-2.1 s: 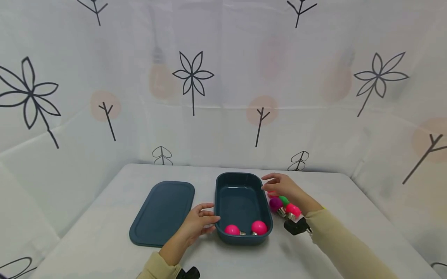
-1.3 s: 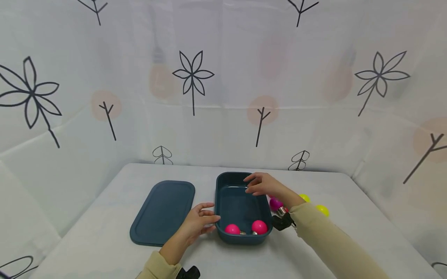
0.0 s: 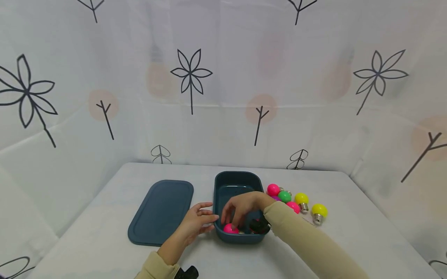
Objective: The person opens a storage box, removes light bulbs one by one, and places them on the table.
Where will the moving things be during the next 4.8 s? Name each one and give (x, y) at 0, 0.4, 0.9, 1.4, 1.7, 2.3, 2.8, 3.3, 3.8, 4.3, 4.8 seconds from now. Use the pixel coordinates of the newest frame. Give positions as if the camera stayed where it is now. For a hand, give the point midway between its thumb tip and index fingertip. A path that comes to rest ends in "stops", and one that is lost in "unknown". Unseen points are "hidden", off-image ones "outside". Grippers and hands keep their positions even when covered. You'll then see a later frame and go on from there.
pink light bulb: (231, 229) (230, 228) (234, 219) (245, 204) (255, 199) (277, 198) (294, 209) (302, 214) stops
right hand: (234, 227) (235, 230) (238, 217) (250, 200) (260, 195) (284, 194) (302, 206) (313, 212) (313, 214) (313, 210) (304, 203)

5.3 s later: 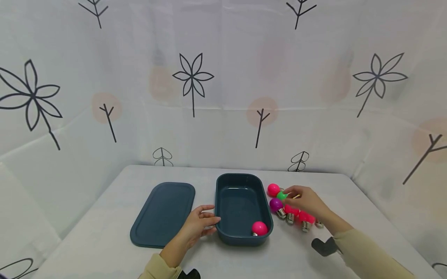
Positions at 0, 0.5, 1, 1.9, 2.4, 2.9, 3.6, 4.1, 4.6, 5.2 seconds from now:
pink light bulb: (259, 229) (259, 229) (259, 229) (257, 231) (250, 231) (247, 227) (256, 218) (274, 208) (293, 203) (316, 195)
right hand: (290, 199) (276, 198) (263, 199) (256, 227) (257, 234) (253, 228) (263, 217) (281, 207) (301, 203) (325, 195)

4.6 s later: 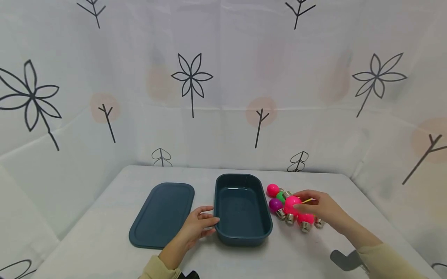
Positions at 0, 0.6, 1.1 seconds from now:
pink light bulb: (293, 204) (315, 196) (317, 196)
right hand: (301, 203) (324, 195) (327, 195)

